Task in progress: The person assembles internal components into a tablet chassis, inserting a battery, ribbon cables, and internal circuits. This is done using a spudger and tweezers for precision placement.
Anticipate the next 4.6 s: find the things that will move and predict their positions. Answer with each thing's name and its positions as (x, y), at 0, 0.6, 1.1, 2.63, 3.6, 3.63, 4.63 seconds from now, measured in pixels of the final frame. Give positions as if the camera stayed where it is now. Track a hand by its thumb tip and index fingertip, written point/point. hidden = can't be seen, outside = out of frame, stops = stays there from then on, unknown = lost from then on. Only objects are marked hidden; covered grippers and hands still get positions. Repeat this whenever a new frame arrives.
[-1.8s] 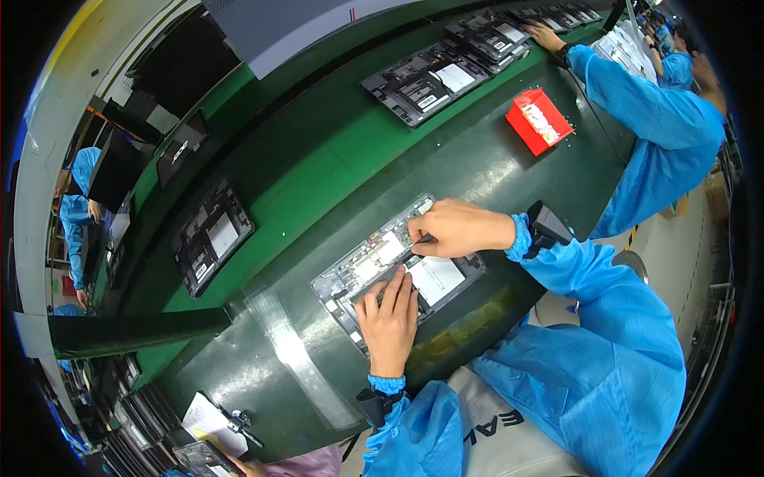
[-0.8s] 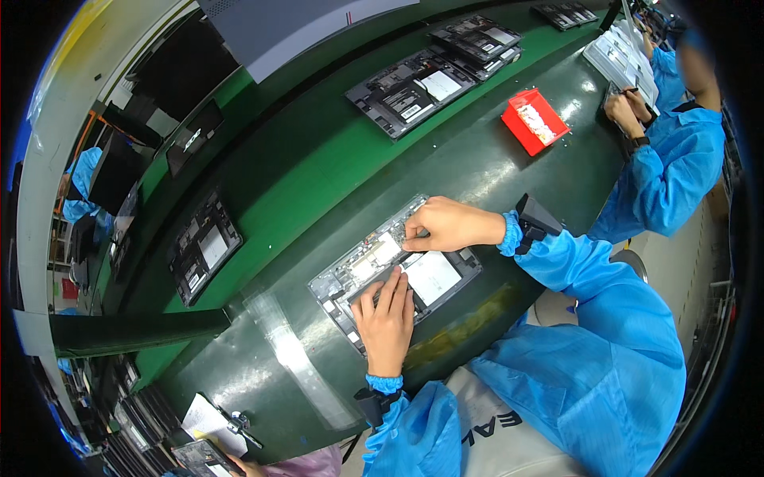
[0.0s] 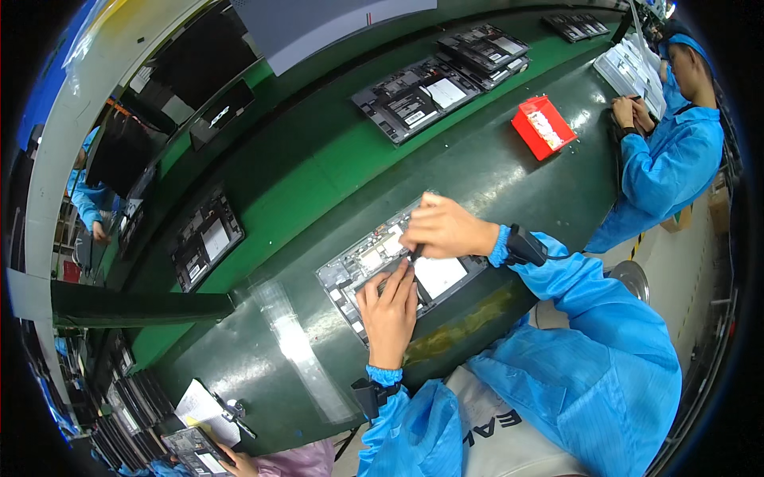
black tweezers: (417, 253) (420, 274) (479, 346) (457, 268) (473, 328) (474, 329) (478, 185)
left hand: (412, 287)/(409, 270) (409, 292)/(409, 270) (447, 353)/(449, 346) (420, 322)/(420, 295) (452, 367)/(447, 345) (453, 367)/(447, 344) (426, 263)/(413, 241)
right hand: (415, 244)/(405, 235) (427, 262)/(403, 253) (468, 357)/(463, 345) (447, 281)/(444, 267) (463, 336)/(462, 325) (463, 337)/(461, 326) (475, 202)/(469, 154)

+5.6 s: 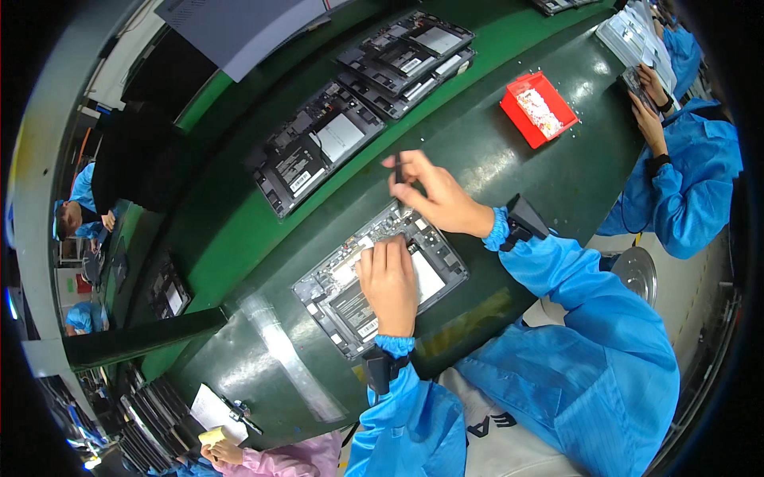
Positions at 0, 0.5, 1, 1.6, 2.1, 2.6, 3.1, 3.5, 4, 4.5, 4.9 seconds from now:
black tweezers: (398, 176) (456, 221) (433, 176) (441, 173) (441, 171) (448, 165) (453, 83) (453, 33) (439, 45) (478, 103) (520, 187)
open tablet chassis with battery: (380, 278) (376, 261) (214, 219) (213, 236) stops
open tablet chassis with battery: (316, 147) (316, 147) (316, 147) (316, 147) (316, 138) (410, 37) (421, 47) (394, 49) (376, 70) (374, 81) (430, 222)
left hand: (406, 255)/(398, 237) (330, 317)/(304, 301) (176, 263)/(171, 256) (257, 203)/(260, 219) (247, 191)/(253, 186) (320, 86)/(331, 83) (356, 86)/(340, 96) (346, 91)/(332, 98) (320, 113)/(313, 107) (316, 122)/(317, 111) (361, 303)/(334, 268)
right hand: (395, 189)/(391, 164) (442, 231)/(440, 216) (417, 179)/(407, 181) (425, 175)/(416, 179) (430, 174)/(421, 178) (437, 168)/(428, 171) (478, 46)/(487, 47) (448, 36)/(459, 31) (425, 48)/(429, 52) (428, 51)/(424, 60) (505, 194)/(489, 186)

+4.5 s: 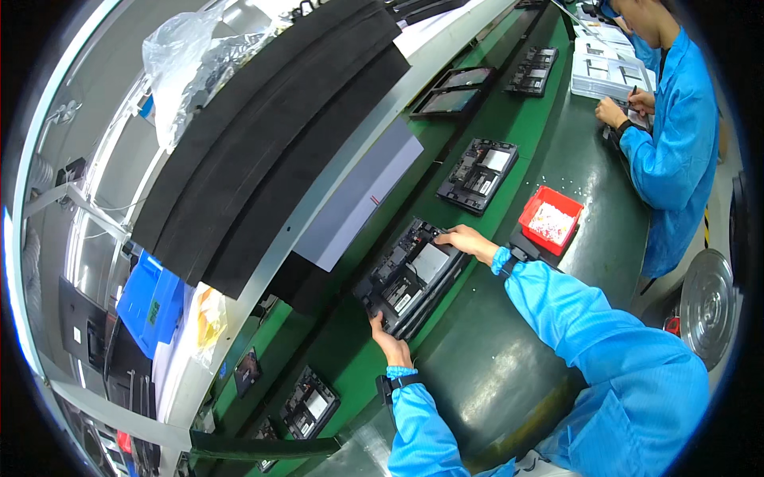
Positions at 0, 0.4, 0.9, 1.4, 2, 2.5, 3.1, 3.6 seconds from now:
black tweezers: (481, 270) (521, 329) (533, 340) (490, 370) (481, 379) stops
open tablet chassis with battery: (408, 277) (458, 375) (479, 393) stops
left hand: (377, 315)/(377, 305) (414, 434)/(400, 413) (494, 412)/(486, 398) (490, 410)/(479, 395) stops
right hand: (437, 240)/(441, 243) (505, 341)/(499, 336) (526, 326)/(516, 338) (504, 367)/(503, 359) (500, 375)/(487, 370) unknown

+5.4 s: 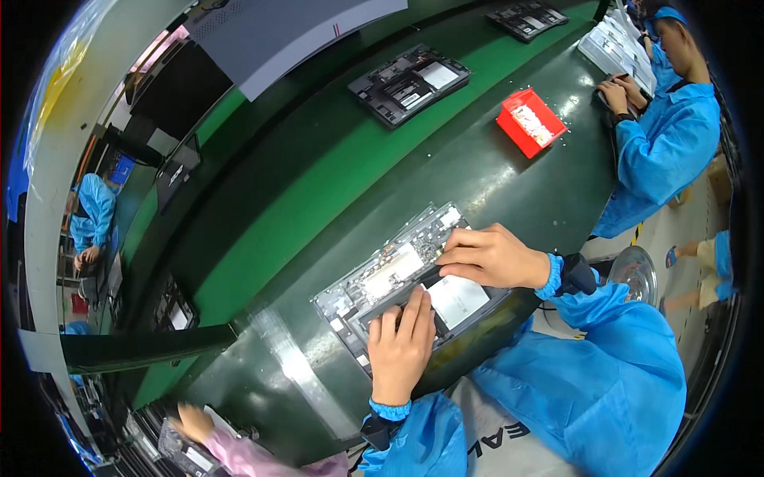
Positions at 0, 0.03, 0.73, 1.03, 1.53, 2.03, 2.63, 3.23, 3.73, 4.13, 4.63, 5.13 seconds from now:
black tweezers: (427, 273) (427, 274) hidden hidden hidden hidden (464, 294) (502, 330) (529, 357) (502, 365) (542, 376) (546, 303)
left hand: (424, 316)/(424, 297) (424, 316)/(425, 297) (428, 312)/(428, 292) (428, 312)/(428, 294) (429, 312)/(429, 294) (434, 314)/(433, 295) (441, 324)/(445, 293) (455, 375)/(469, 363) (479, 402)/(477, 389) (485, 396)/(478, 378) (483, 403)/(476, 383) (469, 371)/(477, 335)
right hand: (448, 275)/(445, 265) (447, 276)/(444, 265) (442, 263)/(451, 254) (435, 262)/(445, 254) (436, 261)/(444, 253) (430, 274)/(429, 233) (469, 282)/(439, 270) (516, 360)/(502, 345) (511, 379)/(512, 363) (490, 377)/(490, 363) (525, 388)/(524, 373) (531, 325)/(530, 300)

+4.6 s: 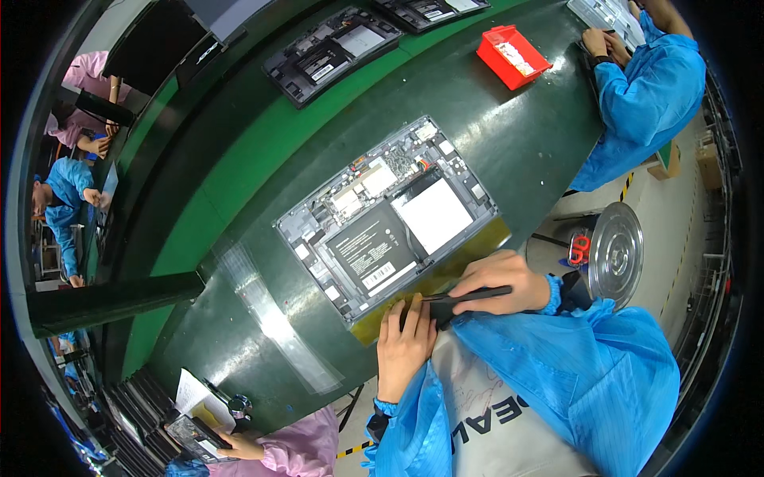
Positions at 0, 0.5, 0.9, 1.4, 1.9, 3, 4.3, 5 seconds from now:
black tweezers: (472, 295) (469, 226) (458, 230) (468, 280) (438, 300) (389, 116) (475, 141) (481, 128)
open tablet chassis with battery: (384, 222) (384, 222) (384, 222) (384, 222) (384, 222) (384, 222) (278, 208) (179, 208)
left hand: (430, 323)/(421, 303) (407, 286)/(410, 253) (414, 282)/(413, 251) (437, 326)/(433, 307) (438, 331)/(426, 312) (428, 213)/(426, 186) (200, 246)/(189, 232) (123, 231)/(115, 234)
right hand: (456, 305)/(453, 290) (456, 244)/(453, 221) (446, 249)/(442, 229) (455, 293)/(452, 279) (428, 309)/(422, 297) (398, 130)/(379, 93) (456, 144)/(439, 139) (467, 128)/(457, 129)

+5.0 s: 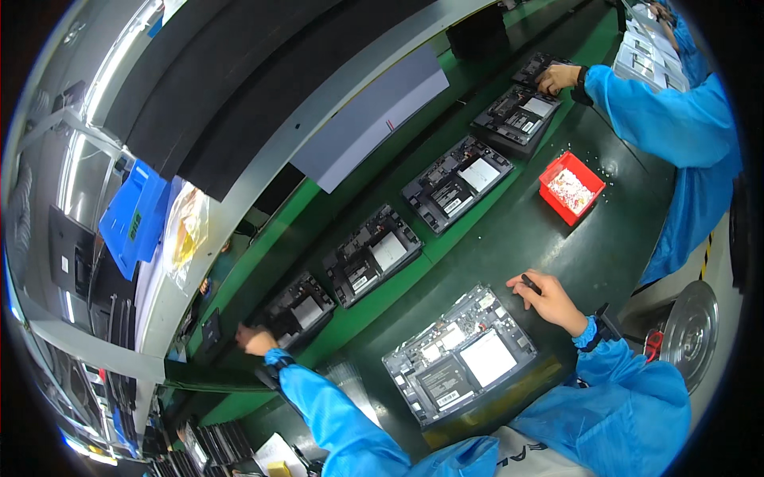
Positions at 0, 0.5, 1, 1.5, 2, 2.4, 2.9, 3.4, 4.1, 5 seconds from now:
black tweezers: (530, 284) (534, 273) (535, 271) (541, 266) (546, 262) (545, 295) (549, 280) (485, 336) (475, 339) (476, 340)
open tablet chassis with battery: (372, 254) (378, 246) (408, 194) (456, 185) (441, 195) (455, 345) (466, 353) stops
open tablet chassis with battery: (457, 182) (457, 182) (457, 182) (456, 198) (455, 215) hidden hidden hidden hidden hidden
left hand: (248, 322)/(241, 321) (337, 265)/(331, 277) (353, 242)/(349, 231) (402, 202)/(404, 206) (399, 208)/(394, 203) (394, 374)/(385, 355) (408, 401)/(388, 384) (480, 386)/(473, 365) stops
right hand: (517, 287)/(510, 285) (523, 275)/(518, 274) (524, 273)/(519, 268) (532, 266)/(526, 265) (533, 261)/(528, 260) (535, 292)/(519, 283) (535, 287)/(529, 277) (504, 328)/(498, 321) (492, 340)/(488, 328) (492, 343)/(489, 330)

